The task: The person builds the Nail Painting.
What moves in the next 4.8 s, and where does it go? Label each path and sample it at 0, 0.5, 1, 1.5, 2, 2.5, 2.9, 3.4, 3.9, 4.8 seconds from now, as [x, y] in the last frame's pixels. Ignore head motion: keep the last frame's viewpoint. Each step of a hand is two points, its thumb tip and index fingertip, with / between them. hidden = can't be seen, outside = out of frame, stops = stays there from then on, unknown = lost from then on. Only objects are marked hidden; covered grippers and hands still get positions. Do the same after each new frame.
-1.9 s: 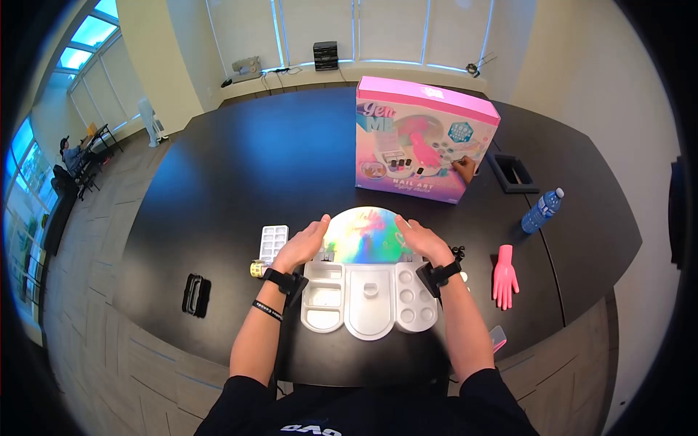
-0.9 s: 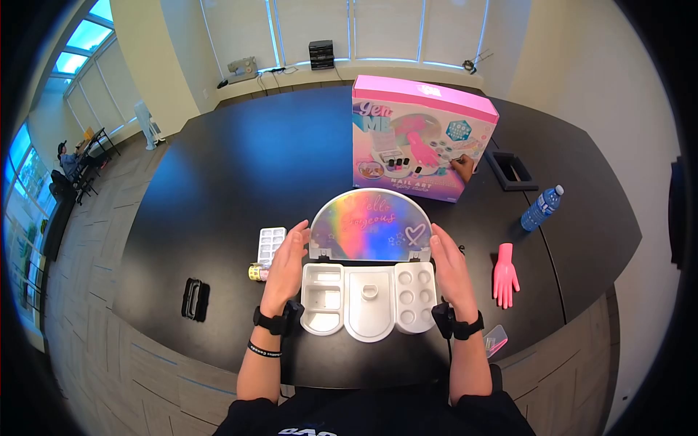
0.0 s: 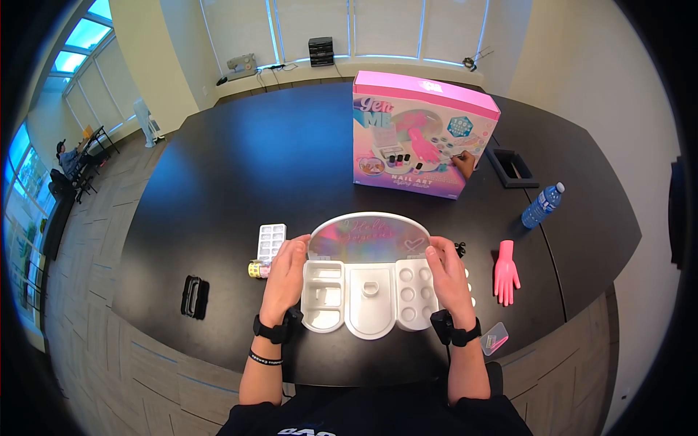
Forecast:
left hand: [296, 239]/[308, 236] [300, 243]/[308, 241] [301, 246]/[308, 245] [304, 247]/[309, 246] [308, 250]/[309, 249] [301, 262]/[299, 249] [298, 275]/[296, 261] [293, 277]/[292, 266] [293, 278]/[293, 267] [325, 297]/[319, 279]
right hand: [426, 247]/[429, 237] [426, 249]/[429, 240] [426, 251]/[429, 245] [425, 252]/[429, 245] [423, 254]/[429, 245] [470, 258]/[478, 247] [507, 271]/[526, 255] [494, 292]/[513, 268] [492, 291]/[514, 269] [475, 291]/[512, 256]

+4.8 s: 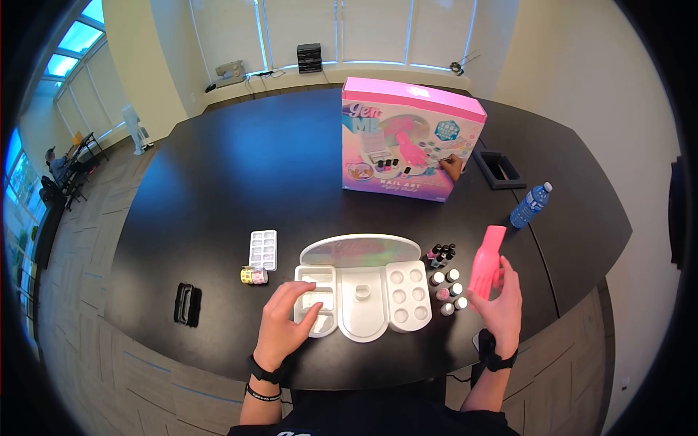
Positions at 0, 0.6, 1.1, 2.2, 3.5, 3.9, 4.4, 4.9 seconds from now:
pink mannequin hand: [485, 265] [388, 293] [368, 294] [362, 297] stops
left hand: [318, 301]/[312, 284] [373, 344]/[373, 289] [359, 332]/[354, 289] [350, 330]/[349, 289] [357, 326]/[356, 282] [357, 322]/[356, 284] [357, 319]/[355, 285] [344, 315]/[345, 283]
right hand: [467, 291]/[502, 255] [375, 325]/[404, 276] [359, 321]/[385, 277] [365, 311]/[376, 280] [364, 311]/[374, 282] [364, 310]/[373, 281] [363, 311]/[373, 280] [377, 310]/[387, 281]

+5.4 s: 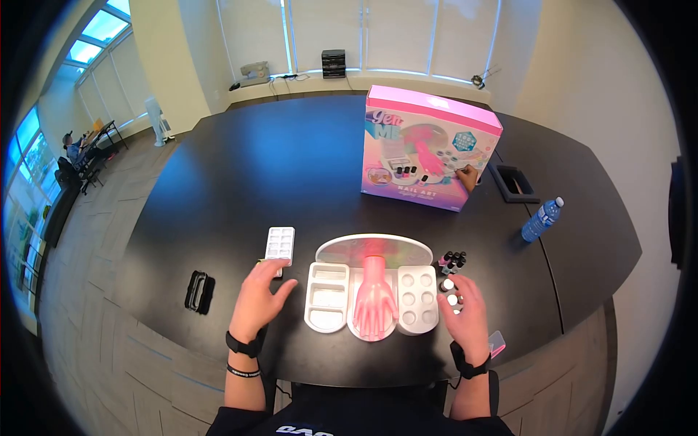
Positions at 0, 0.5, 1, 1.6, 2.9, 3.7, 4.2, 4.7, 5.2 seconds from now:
white compartment case of nails: [280, 244] [280, 244] [284, 242] [288, 222] [329, 262] stops
left hand: [293, 281]/[287, 260] [286, 248]/[271, 216] [294, 253]/[276, 227] [295, 238]/[278, 199] [341, 269]/[315, 239] [340, 272]/[317, 241] [303, 260]/[274, 235] [259, 262]/[262, 243] [263, 269]/[265, 250]
right hand: [438, 297]/[449, 277] [469, 294]/[477, 278] [467, 296]/[474, 284] [457, 295]/[464, 281] [454, 298]/[460, 287] stops

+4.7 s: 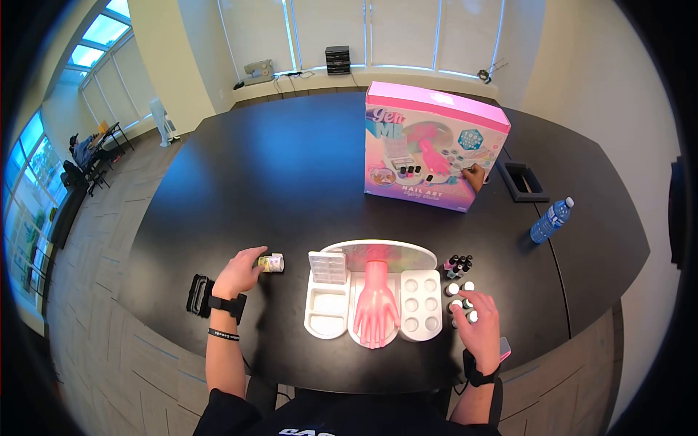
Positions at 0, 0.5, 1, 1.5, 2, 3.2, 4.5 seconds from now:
yellow sticker roll: [264, 264] [264, 266] [256, 265] [293, 277] [318, 297] stops
left hand: [260, 265]/[263, 245] [264, 272]/[266, 253] [258, 271]/[254, 256] [293, 285]/[290, 267] [317, 305]/[318, 289] [317, 303]/[320, 294] [276, 261]/[276, 251]

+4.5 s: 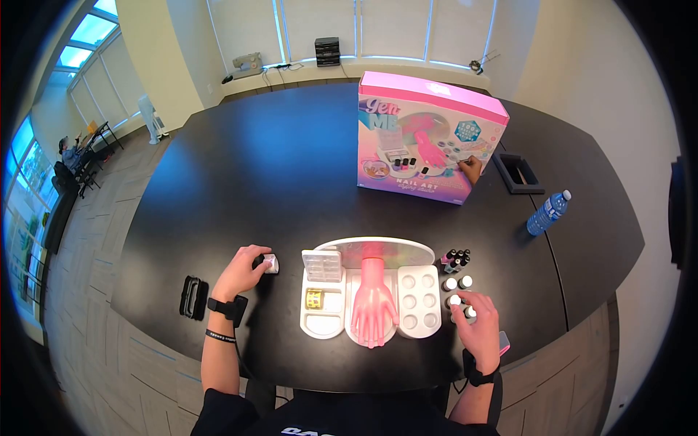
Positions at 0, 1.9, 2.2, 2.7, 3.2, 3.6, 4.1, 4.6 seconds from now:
white and pink sticker roll: [270, 264] [330, 300] stops
pale nail polish bottle with black cap: [448, 257] [448, 257] [448, 257] [448, 257] [448, 257] [448, 257] [450, 255] [428, 279]
left hand: [269, 260]/[269, 249] [332, 304]/[330, 299] [331, 301]/[330, 295] [330, 302]/[330, 293] [331, 302]/[331, 294] [328, 299]/[328, 293] [330, 300]/[333, 288] [349, 308]/[351, 294]
right hand: [453, 306]/[459, 292] [452, 307]/[458, 294] [452, 307]/[458, 293] [460, 295]/[466, 280] [462, 258]/[468, 249] [448, 255]/[455, 250] [449, 252]/[457, 248] [427, 279]/[438, 273]

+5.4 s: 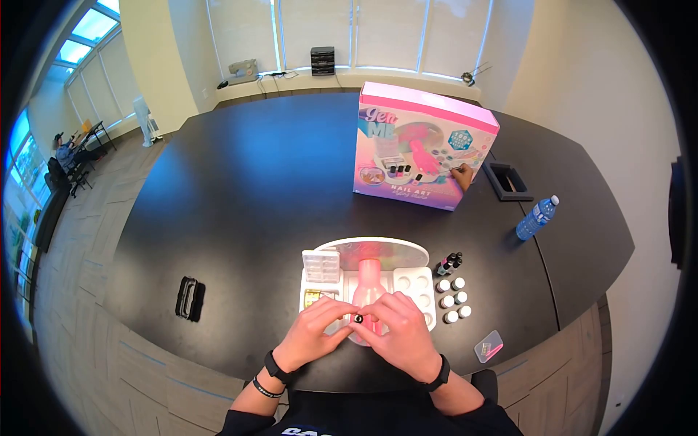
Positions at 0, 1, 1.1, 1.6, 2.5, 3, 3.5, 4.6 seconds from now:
pale nail polish bottle with black cap: [358, 318] [305, 317] stops
pink nail polish bottle with black cap: [448, 262] [448, 262] [448, 262] [448, 262] [450, 259] [453, 251] [411, 279] [333, 319]
left hand: [354, 326]/[356, 306] [308, 319]/[304, 312] [308, 319]/[305, 312] [309, 320]/[304, 313] [309, 323]/[304, 308] [307, 317]/[297, 298] [330, 318]/[330, 306] [334, 322]/[332, 310]
right hand: [353, 323]/[362, 310] [433, 287]/[439, 282] [441, 283]/[447, 278] [462, 261]/[464, 255] [453, 257]/[453, 248] [461, 251]/[460, 240] [422, 283]/[420, 269] [371, 316]/[372, 300]

